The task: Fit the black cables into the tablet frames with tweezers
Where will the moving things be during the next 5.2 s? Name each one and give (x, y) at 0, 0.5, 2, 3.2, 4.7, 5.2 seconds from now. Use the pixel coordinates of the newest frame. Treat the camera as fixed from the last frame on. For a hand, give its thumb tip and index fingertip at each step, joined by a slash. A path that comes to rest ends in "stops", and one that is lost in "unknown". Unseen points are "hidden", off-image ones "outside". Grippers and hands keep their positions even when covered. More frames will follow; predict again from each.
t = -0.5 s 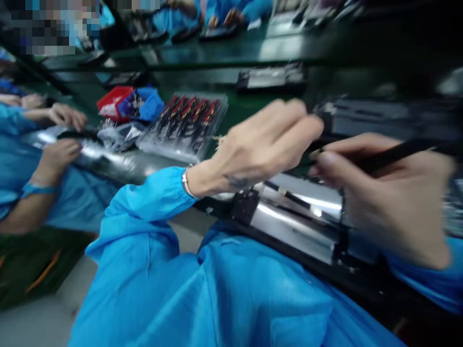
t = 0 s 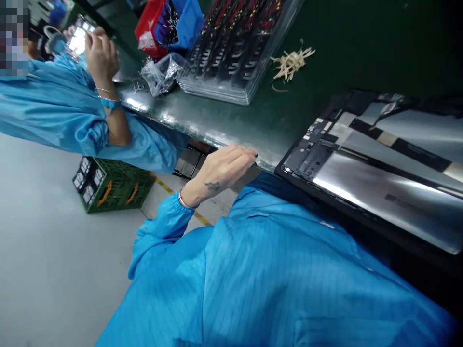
open tablet frame: (391, 173) (391, 173) (439, 175) (418, 184) (398, 177) outside
left hand: (252, 164)/(257, 163) (356, 135)/(347, 113) (458, 105)/outside (427, 126)/(461, 127) outside unknown

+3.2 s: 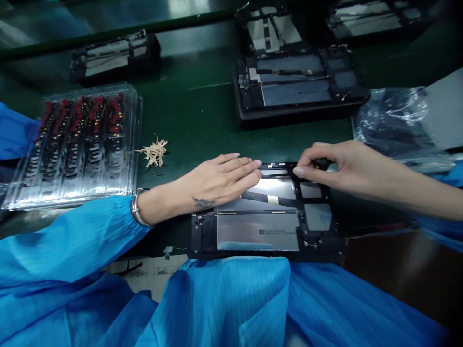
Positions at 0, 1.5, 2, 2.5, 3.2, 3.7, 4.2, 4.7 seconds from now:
black tweezers: (320, 165) hidden (295, 251) hidden (425, 170) (393, 162) hidden (281, 246)
open tablet frame: (266, 212) (259, 207) (263, 195) hidden (319, 153) (305, 156) (264, 177) (266, 196)
black foam pad: hidden hidden (208, 249) (208, 249) (208, 249) (208, 249) (208, 249) (218, 172)
left hand: (246, 185)/(259, 175) (273, 159)/(265, 168) (273, 148)/(272, 144) unknown

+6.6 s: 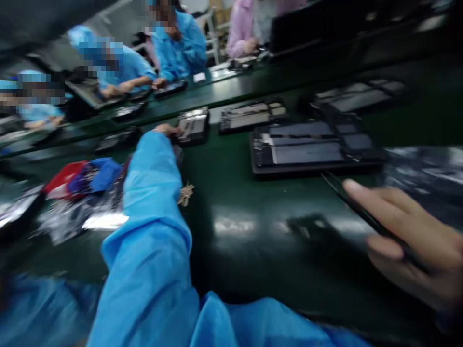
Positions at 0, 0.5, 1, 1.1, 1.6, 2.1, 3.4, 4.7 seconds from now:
black tweezers: hidden hidden outside outside outside hidden (415, 210) (289, 197)
open tablet frame: hidden hidden (247, 242) (247, 244) (249, 247) (284, 280) (268, 259) (252, 266)

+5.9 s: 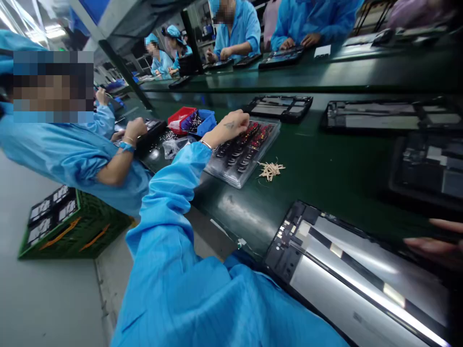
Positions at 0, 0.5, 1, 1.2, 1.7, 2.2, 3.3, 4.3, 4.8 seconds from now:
black tweezers: hidden hidden hidden (444, 235) outside (437, 245) outside hidden hidden
thin black flex cable: hidden hidden hidden (379, 213) (391, 207) (374, 217) (409, 223) hidden hidden
left hand: (243, 128)/(246, 129) (244, 130)/(248, 129) (326, 147)/(328, 149) (382, 289)/(381, 277) (397, 226)/(380, 219) (346, 177)/(332, 184) (435, 253)/(371, 235) (348, 211)/(349, 221) (239, 242)/(243, 242)

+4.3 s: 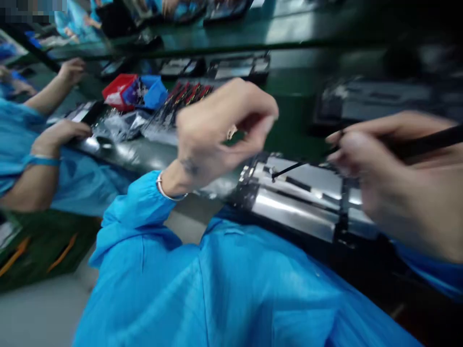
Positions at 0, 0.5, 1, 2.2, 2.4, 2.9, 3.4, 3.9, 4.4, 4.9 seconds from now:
black tweezers: hidden hidden (388, 148) (374, 179) (382, 185) (378, 178) (375, 176) (378, 174) (373, 180) (370, 180)
open tablet frame: (307, 200) (307, 200) (307, 200) (305, 201) (305, 201) (303, 206) (302, 207) stops
thin black flex cable: hidden hidden (293, 167) (314, 171) (321, 179) (322, 177) stops
left hand: (267, 125)/(270, 136) (208, 198)/(212, 198) (230, 189)/(232, 181) (280, 151)/(281, 154) (285, 154)/(286, 159) (291, 174)/(297, 172) (289, 173)/(293, 175) (289, 175)/(296, 174) (290, 170)/(306, 170) (289, 172)/(306, 172)

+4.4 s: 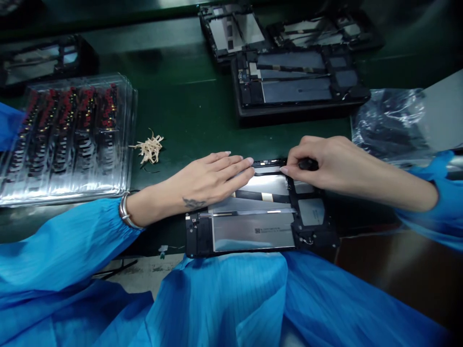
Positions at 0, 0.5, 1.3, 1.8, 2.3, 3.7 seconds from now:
black tweezers: (307, 165) (305, 166) (298, 204) (290, 243) hidden hidden
open tablet frame: (260, 209) (259, 210) (258, 203) (262, 191) hidden (265, 197)
left hand: (236, 183)/(252, 174) (236, 183)/(252, 174) (262, 155)/(248, 166) (265, 151)/(268, 145) unknown

